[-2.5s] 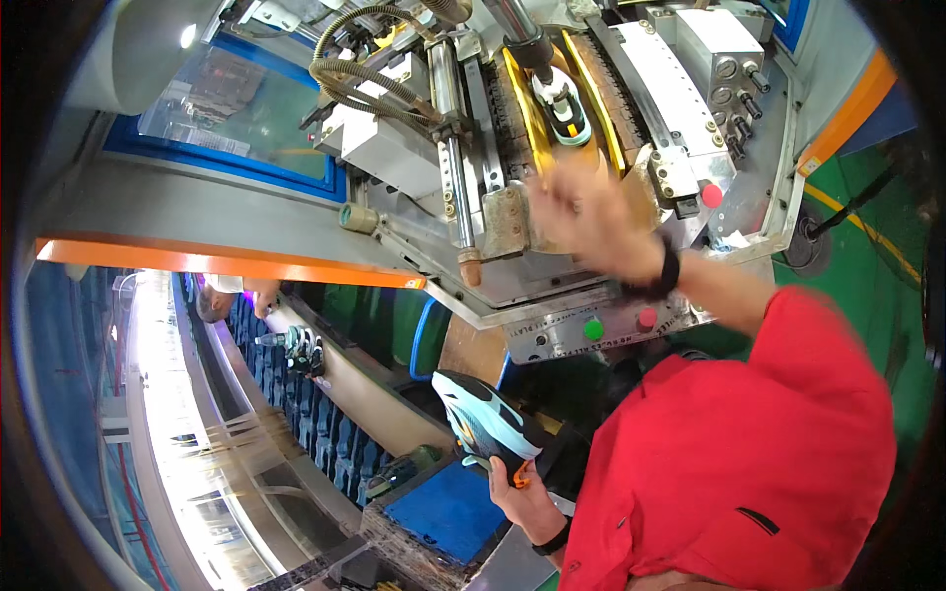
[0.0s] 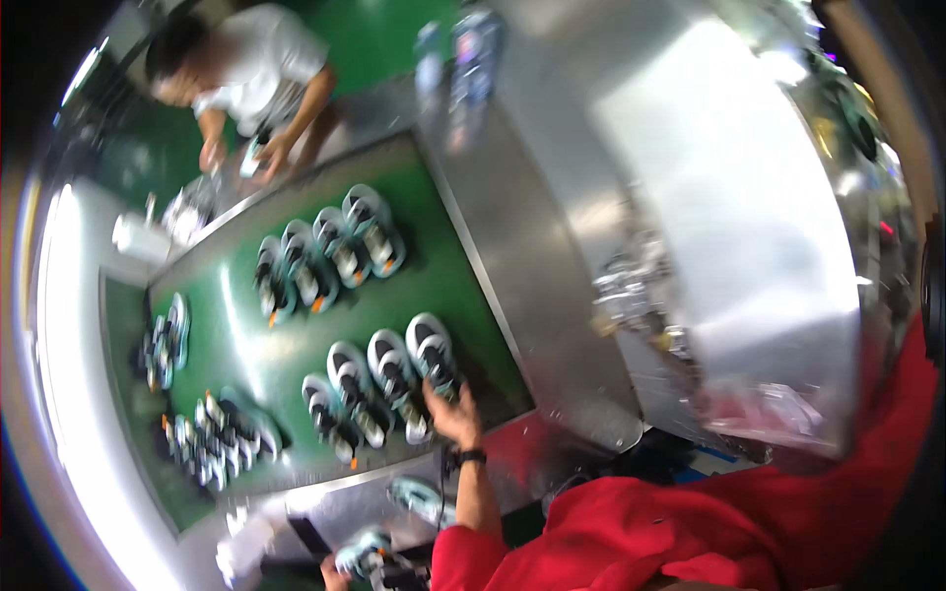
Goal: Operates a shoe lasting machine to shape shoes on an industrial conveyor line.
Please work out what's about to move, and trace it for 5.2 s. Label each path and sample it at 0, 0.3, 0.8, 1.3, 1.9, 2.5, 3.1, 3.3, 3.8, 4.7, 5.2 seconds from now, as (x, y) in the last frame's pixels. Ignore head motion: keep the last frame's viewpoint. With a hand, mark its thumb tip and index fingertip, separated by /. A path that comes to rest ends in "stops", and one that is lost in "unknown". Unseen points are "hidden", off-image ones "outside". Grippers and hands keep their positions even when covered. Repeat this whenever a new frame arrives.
black and turquoise sneaker: (433, 356) (435, 364) hidden hidden hidden hidden hidden hidden hidden (413, 372) (413, 372)
black and turquoise sneaker: hidden (860, 62) (865, 500) outside outside (748, 565) (750, 578) (750, 578) (750, 578) hidden hidden
black and turquoise sneaker: hidden hidden (751, 575) (751, 575) (748, 568) (785, 548) (768, 542) (754, 532) (741, 555) (652, 517) (493, 385)
black and turquoise sneaker: hidden hidden hidden hidden hidden hidden hidden hidden hidden (843, 84) (822, 86)
left hand: (464, 386)/(427, 378) (476, 396)/(434, 386) (831, 509)/(845, 454) (763, 583)/(762, 572) (738, 568)/(751, 556) (779, 540)/(781, 522) (747, 529)/(755, 515) (745, 508)/(739, 501) (729, 528)/(721, 524) (616, 503)/(608, 492) (479, 387)/(456, 376)

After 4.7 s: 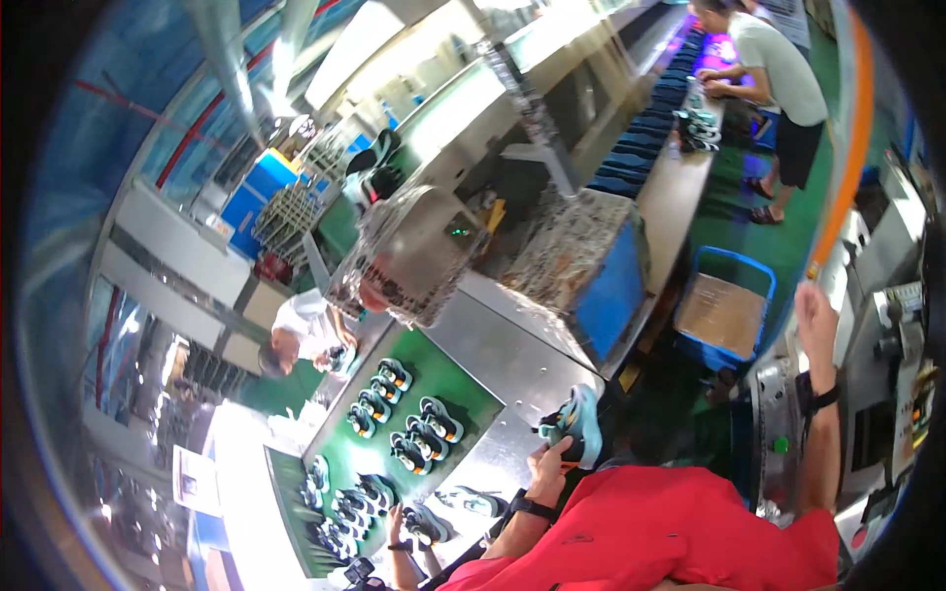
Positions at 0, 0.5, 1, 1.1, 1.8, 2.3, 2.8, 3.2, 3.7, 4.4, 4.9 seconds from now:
black and turquoise sneaker: (573, 426) (466, 400) (453, 397) (453, 400) hidden hidden hidden hidden hidden (445, 410) (445, 410)
black and turquoise sneaker: (372, 165) (372, 182) (372, 198) (372, 201) (622, 210) (882, 454) hidden hidden (910, 406) (908, 415) hidden
black and turquoise sneaker: hidden hidden hidden hidden hidden hidden hidden hidden (777, 334) (640, 402) (460, 380)
left hand: (572, 437)/(567, 433) (474, 410)/(463, 412) (478, 406)/(456, 412) (471, 414)/(448, 421) (557, 231)/(612, 215) (876, 434)/(883, 402) (903, 429)/(913, 391) (892, 409)/(890, 407) (724, 354)/(720, 335) (620, 427)/(617, 415) (472, 397)/(470, 397)
right hand: (799, 296)/(800, 290) (414, 163)/(387, 146) (365, 206)/(342, 198) (364, 208)/(341, 198) (618, 126)/(627, 124) unknown

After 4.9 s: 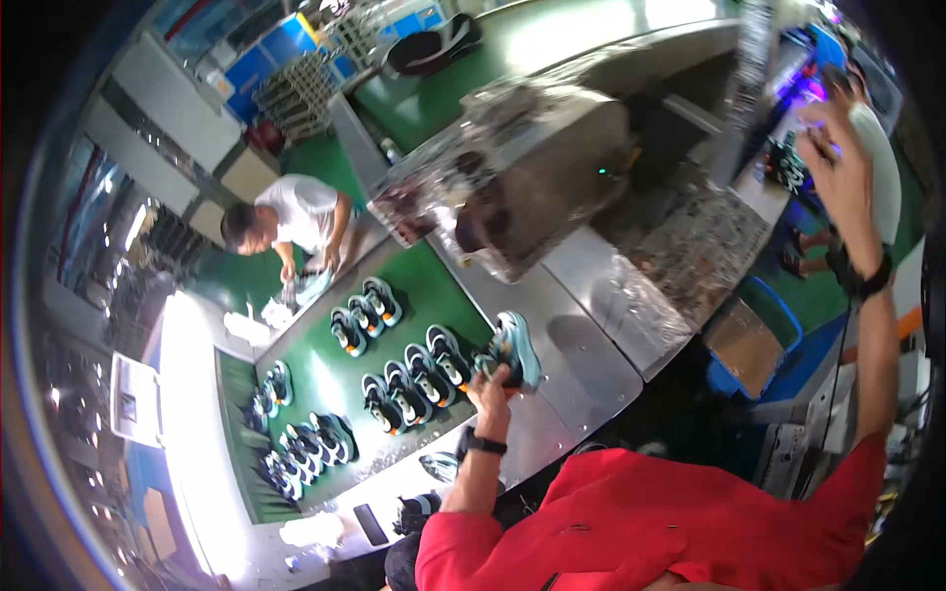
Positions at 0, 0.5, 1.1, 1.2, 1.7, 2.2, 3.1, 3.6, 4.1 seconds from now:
black and turquoise sneaker: (511, 352) (410, 290) (401, 292) stops
black and turquoise sneaker: (432, 47) (447, 41) (466, 35) (467, 20) (795, 215) (866, 516) hidden (849, 528) hidden
black and turquoise sneaker: hidden hidden hidden hidden hidden hidden hidden (887, 477) (800, 453)
left hand: (506, 365)/(501, 362) (413, 297)/(403, 301) (493, 336)/(499, 336) (526, 341)/(533, 334) (715, 215)/(772, 219) (852, 508)/(861, 487) (851, 523)/(856, 514) (849, 455)/(850, 440) (745, 456)/(744, 444)
right hand: (809, 139)/(807, 114) (422, 65)/(393, 45) (491, 29)/(486, 9) (486, 1)/outside (806, 106)/(795, 88) (846, 531)/(859, 526) unknown

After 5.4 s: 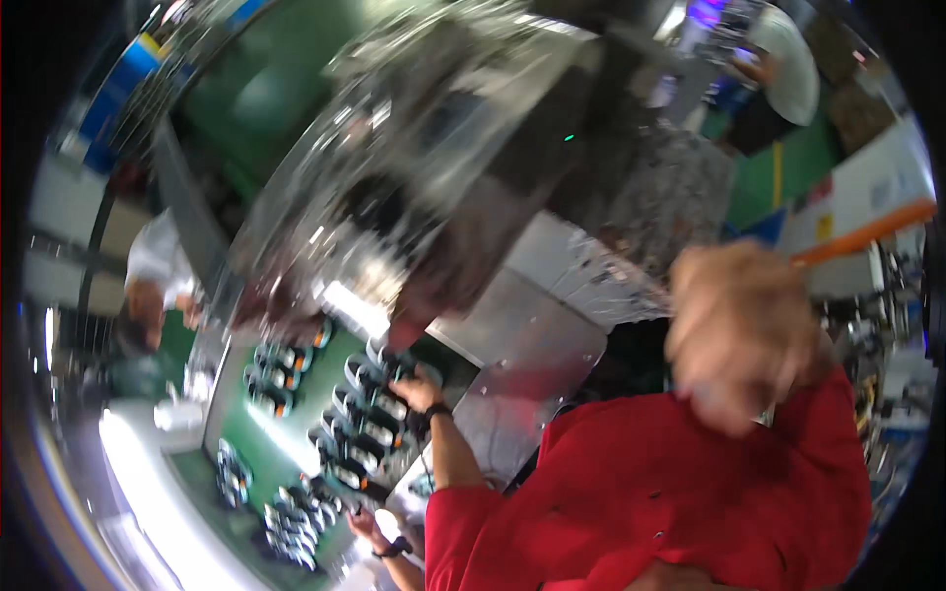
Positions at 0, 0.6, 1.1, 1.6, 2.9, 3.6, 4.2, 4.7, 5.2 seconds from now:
black and turquoise sneaker: (399, 366) (419, 372) stops
left hand: (417, 368)/(392, 380) (611, 354)/(606, 275) (787, 191)/(757, 147) (800, 257)/(739, 193) (779, 275)/(760, 255) (767, 315)/(790, 280) (712, 245)/(719, 216) outside outside
right hand: (687, 357)/(692, 347) (719, 408)/(697, 348) (805, 278)/(777, 193) (782, 264)/(731, 173) (722, 330)/(708, 324) (785, 221)/(739, 261) (717, 190)/(665, 146) (687, 167)/(696, 155) (684, 166)/(692, 162)

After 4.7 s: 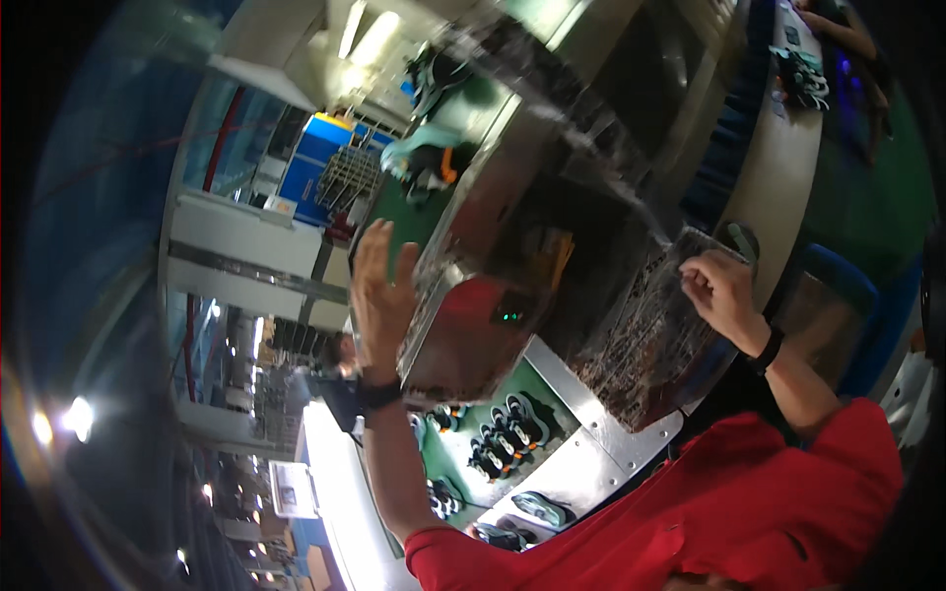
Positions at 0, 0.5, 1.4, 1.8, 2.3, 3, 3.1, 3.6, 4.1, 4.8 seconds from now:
black and turquoise sneaker: (426, 160) (426, 160) (374, 251) (519, 297) (635, 328) (620, 297) (629, 286) (845, 528) hidden hidden
left hand: (410, 246)/(391, 226) (363, 186)/(346, 187) (345, 296)/(344, 304) (390, 288)/(408, 287) (617, 354)/(580, 315) (620, 363)/(581, 322) (603, 363)/(581, 320) (814, 568)/(851, 519) unknown
right hand: (686, 281)/(688, 269) (670, 288)/(677, 282) (677, 288)/(681, 282) (634, 333)/(633, 240) (664, 360)/(666, 297) (635, 323)/(635, 274) (647, 325)/(650, 274) unknown

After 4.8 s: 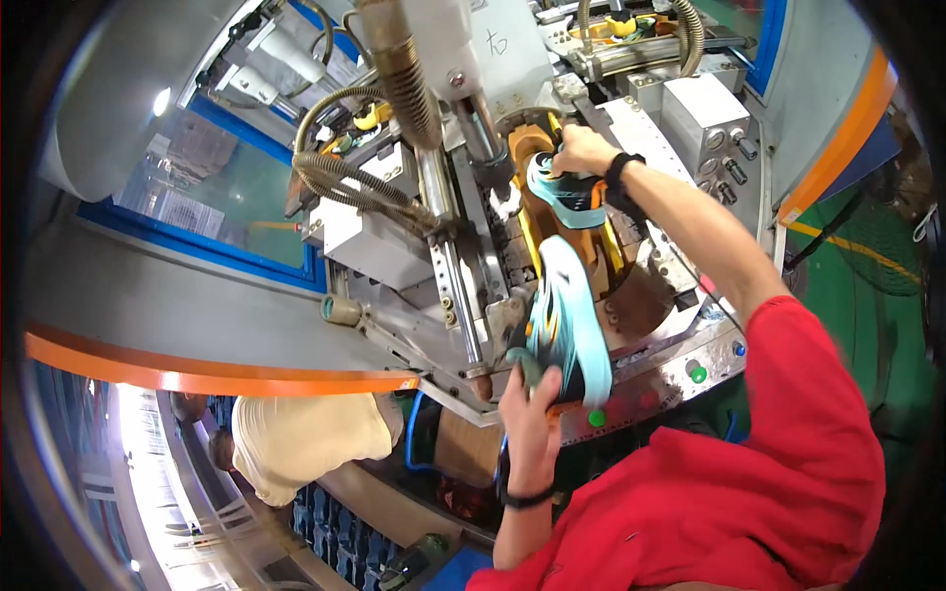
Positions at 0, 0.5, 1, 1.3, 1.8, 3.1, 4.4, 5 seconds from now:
black and turquoise sneaker: (566, 325) (504, 530) (574, 568) outside outside hidden hidden hidden
black and turquoise sneaker: hidden hidden hidden hidden hidden hidden (552, 183) (499, 431)
black and turquoise sneaker: (568, 188) (553, 201) (553, 201) (553, 201) hidden hidden hidden hidden
black and turquoise sneaker: outside outside outside outside outside outside (762, 217) (544, 202)
left hand: (553, 373)/(540, 349) (528, 559)/(507, 554) (596, 579)/(582, 578) outside outside outside (572, 204)/(532, 195) (499, 493)/(477, 463)
right hand: (557, 167)/(570, 151) (543, 265)/(530, 239) (565, 393)/(561, 391) (466, 453)/(456, 449) unknown

